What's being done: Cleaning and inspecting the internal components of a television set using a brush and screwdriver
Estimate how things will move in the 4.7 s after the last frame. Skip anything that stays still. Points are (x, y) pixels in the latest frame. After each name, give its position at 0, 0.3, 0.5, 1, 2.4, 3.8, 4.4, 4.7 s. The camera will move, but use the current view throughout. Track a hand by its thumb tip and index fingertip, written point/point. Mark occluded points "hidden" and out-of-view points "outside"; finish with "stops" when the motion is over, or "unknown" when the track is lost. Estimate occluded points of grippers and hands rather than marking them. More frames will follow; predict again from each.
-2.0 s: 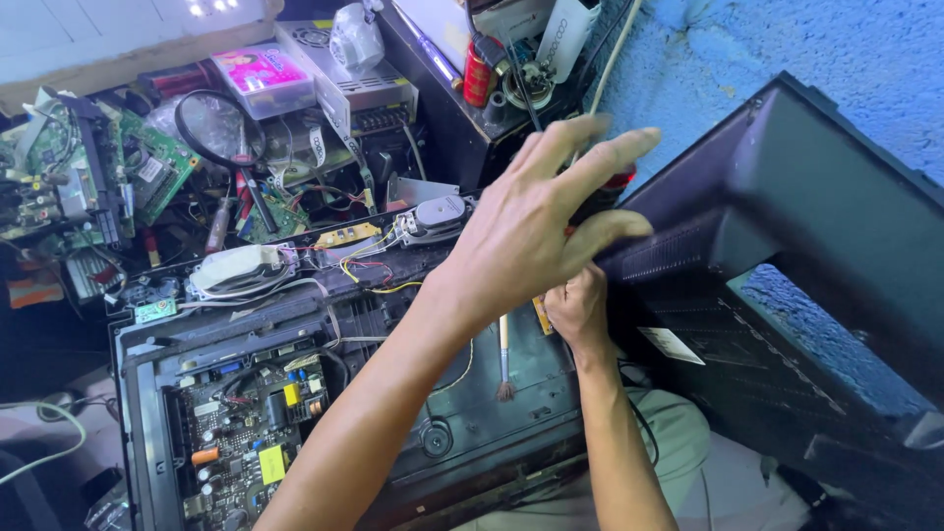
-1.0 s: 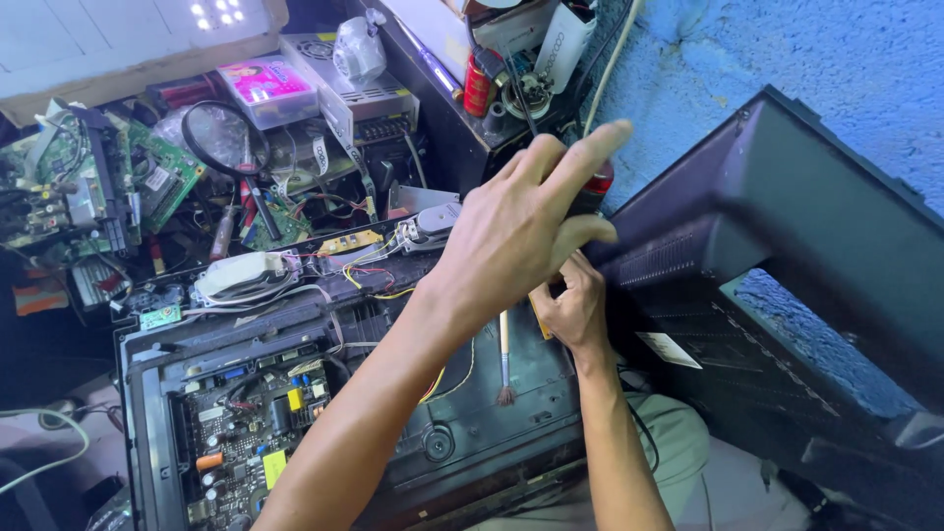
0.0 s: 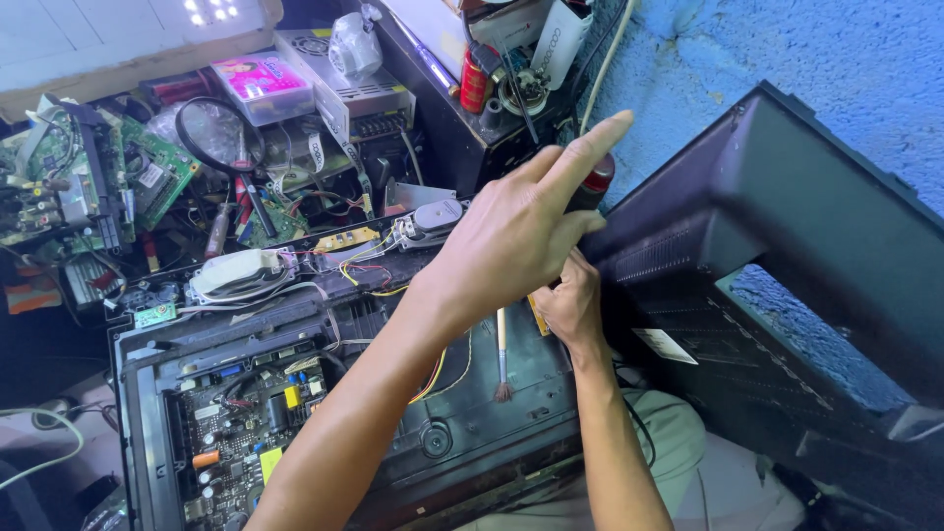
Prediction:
red and black screwdriver: (588, 190) (581, 190) (583, 186) (526, 163) (650, 253) hidden hidden hidden
left hand: (593, 223)/(619, 113) (601, 223)/(610, 116) (605, 207)/(611, 115) (559, 173)/(535, 48) (644, 301)/(656, 241) (627, 325)/(686, 269) (629, 322)/(699, 336) (643, 319)/(683, 297)
right hand: (540, 273)/(550, 279) (536, 271)/(547, 280) (545, 265)/(542, 264) (489, 297)/(500, 295) (570, 336)/(580, 347) (565, 345)/(572, 351) (565, 365)/(572, 370) (565, 374)/(572, 377)

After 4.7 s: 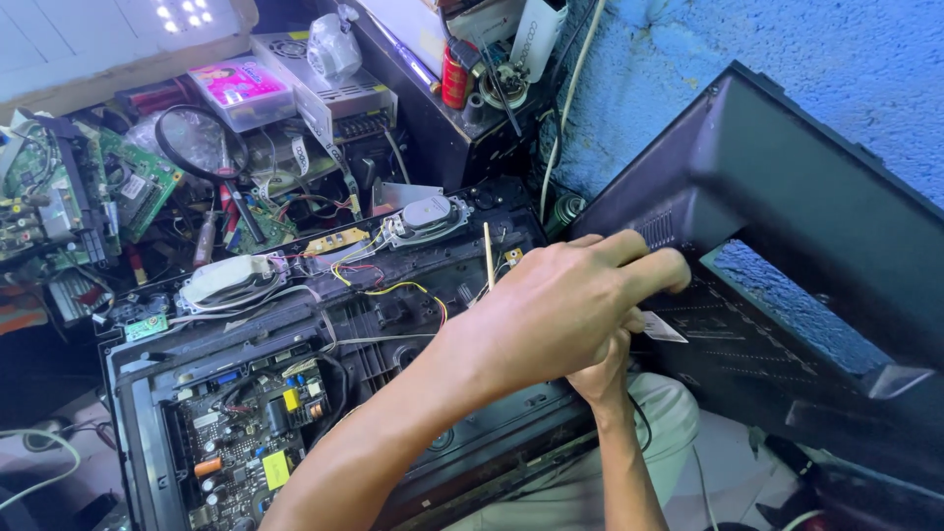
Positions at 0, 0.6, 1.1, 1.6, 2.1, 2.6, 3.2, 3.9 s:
red and black screwdriver: hidden hidden hidden hidden hidden (624, 261) (618, 259) (411, 260)
left hand: (632, 312)/(669, 289) (638, 329)/(648, 260) (606, 337)/(670, 291) (588, 321)/(688, 246) (645, 322)/(645, 240) (655, 314)/(658, 214) (653, 310)/(627, 218) (446, 235)/(358, 188)
right hand: (559, 369)/(566, 371) (559, 365)/(566, 366) (560, 358)/(566, 358) (563, 361)/(569, 361) (565, 362)/(570, 361) (557, 325)/(563, 321) (553, 326)/(558, 320) (499, 335)/(494, 324)

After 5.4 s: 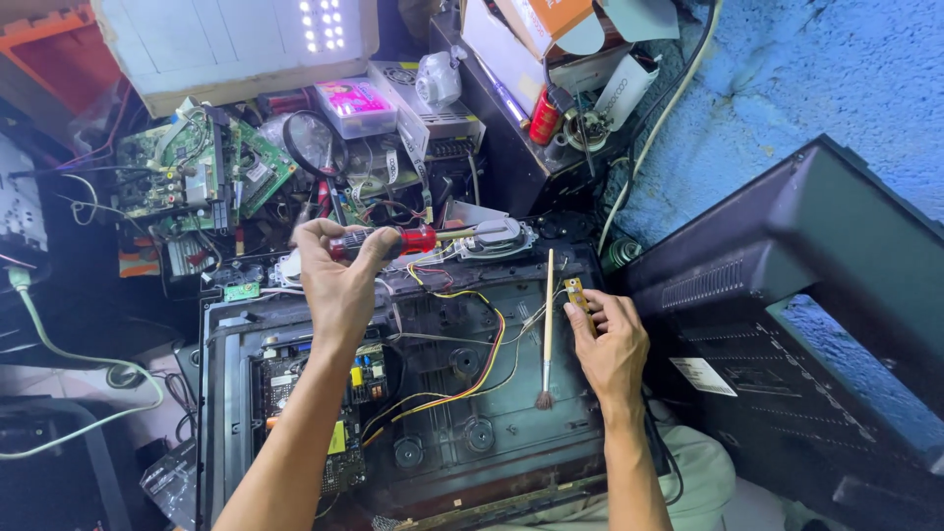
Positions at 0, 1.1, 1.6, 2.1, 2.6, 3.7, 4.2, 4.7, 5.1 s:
red and black screwdriver: (410, 240) (412, 261) stops
wooden-handled paintbrush: (547, 327) (547, 327) (547, 327) (547, 327) (575, 318) (568, 308) (549, 266) (565, 270) (524, 275)
narrow yellow and green button circuit board: (581, 307) (581, 309) (582, 301) (589, 313) (589, 313) (602, 308) (605, 312) (603, 335) (584, 305)
left hand: (383, 228)/(335, 230) (404, 276)/(385, 255) (493, 316)/(496, 295) (572, 360)/(560, 340) (568, 321)/(562, 306) (547, 299)/(565, 286) (528, 274)/(543, 265) (543, 297)/(560, 290) (517, 262)/(533, 250)
right hand: (568, 302)/(585, 292) (565, 306)/(586, 295) (565, 305)/(588, 296) (601, 292)/(589, 302) (592, 308)/(585, 319) (587, 324)/(595, 299) (590, 324)/(593, 313) (592, 349)/(590, 336) (563, 335)/(569, 302)

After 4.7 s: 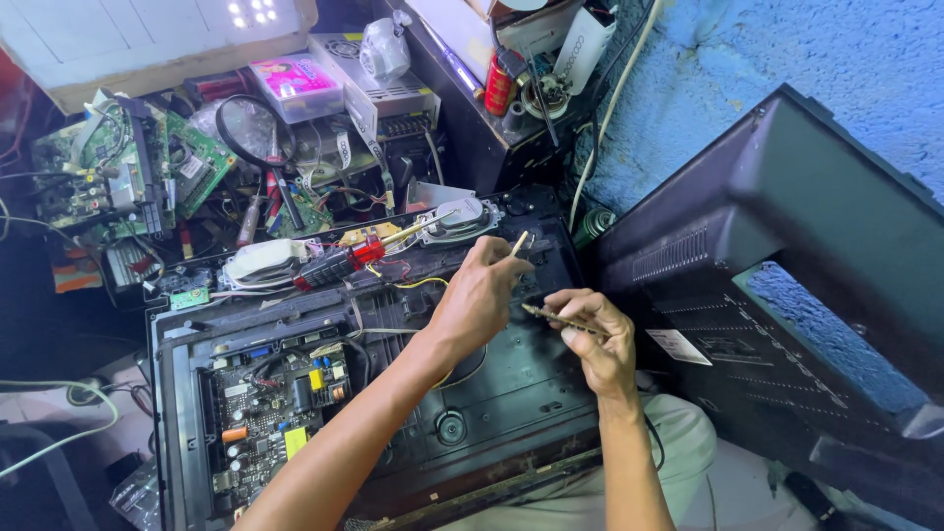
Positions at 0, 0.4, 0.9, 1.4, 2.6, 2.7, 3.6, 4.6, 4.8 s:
wooden-handled paintbrush: (512, 257) (465, 267) (415, 338) (417, 353) (413, 380) (416, 377) (418, 373) (416, 325) (460, 349)
narrow yellow and green button circuit board: (565, 320) (543, 289) (536, 275) (508, 312) (481, 283) (486, 282) (493, 282) (503, 269) (501, 269)
left hand: (512, 279)/(530, 270) (480, 245)/(496, 231) (425, 285)/(445, 268) (444, 299)/(455, 278) (464, 296)/(470, 310) (462, 291)/(470, 299) (452, 292)/(466, 293) (444, 309)/(439, 313) (486, 342)/(479, 334)
right hand: (563, 330)/(562, 316) (532, 318)/(538, 283) (514, 318)/(533, 267) (511, 287)/(507, 284) (501, 287)/(509, 256) (501, 288)/(514, 262) (504, 291)/(519, 266) (507, 281)/(526, 264) (514, 285)/(525, 268)

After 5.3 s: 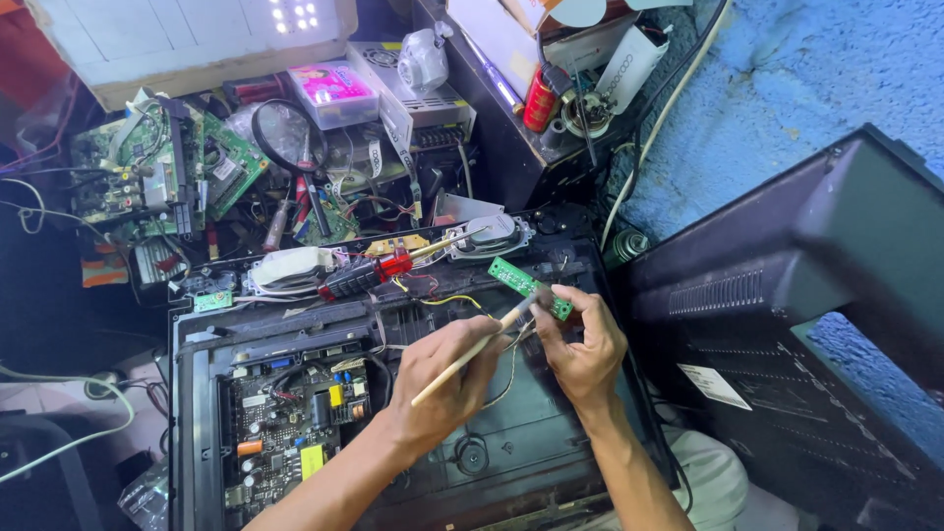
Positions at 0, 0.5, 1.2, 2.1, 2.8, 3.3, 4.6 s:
wooden-handled paintbrush: (478, 347) (487, 352) (465, 335) (449, 318) (460, 319) (460, 327) (451, 333)
left hand: (502, 345)/(497, 330) (513, 357)/(509, 341) (484, 332)/(495, 331) (479, 314)/(482, 314) (484, 315)/(489, 313) (486, 322)/(490, 319) (483, 325)/(485, 324)

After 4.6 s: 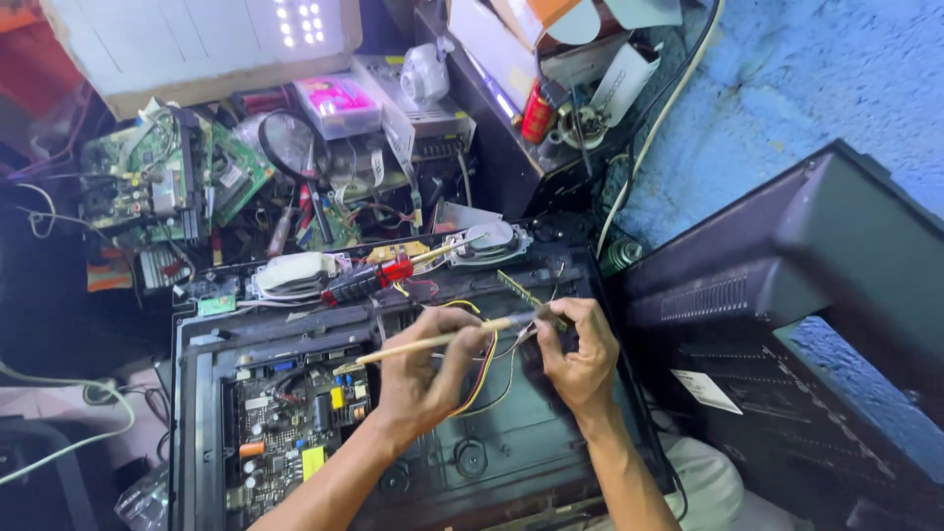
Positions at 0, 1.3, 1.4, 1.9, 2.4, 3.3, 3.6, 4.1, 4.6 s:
wooden-handled paintbrush: (453, 336) (435, 325) (461, 338) (468, 350) (440, 325) (467, 322) (479, 331) (476, 347) (484, 350)
narrow yellow and green button circuit board: (531, 299) (533, 306) (531, 305) (528, 304) (532, 304) (525, 318) (536, 325) (595, 308) (589, 316)
left hand: (485, 329)/(486, 328) (457, 312)/(460, 309) (488, 334)/(489, 327) (496, 345)/(494, 337) (462, 312)/(466, 314) (484, 326)/(494, 305) (496, 337)/(510, 317) (502, 350)/(505, 332) (509, 355)/(522, 337)
right hand: (536, 314)/(550, 309) (540, 314)/(554, 308) (538, 313)/(551, 305) (537, 320)/(548, 300) (551, 311)/(551, 300) (559, 317)/(546, 289) (531, 327)/(554, 275) (608, 309)/(579, 277) (640, 329)/(559, 292)

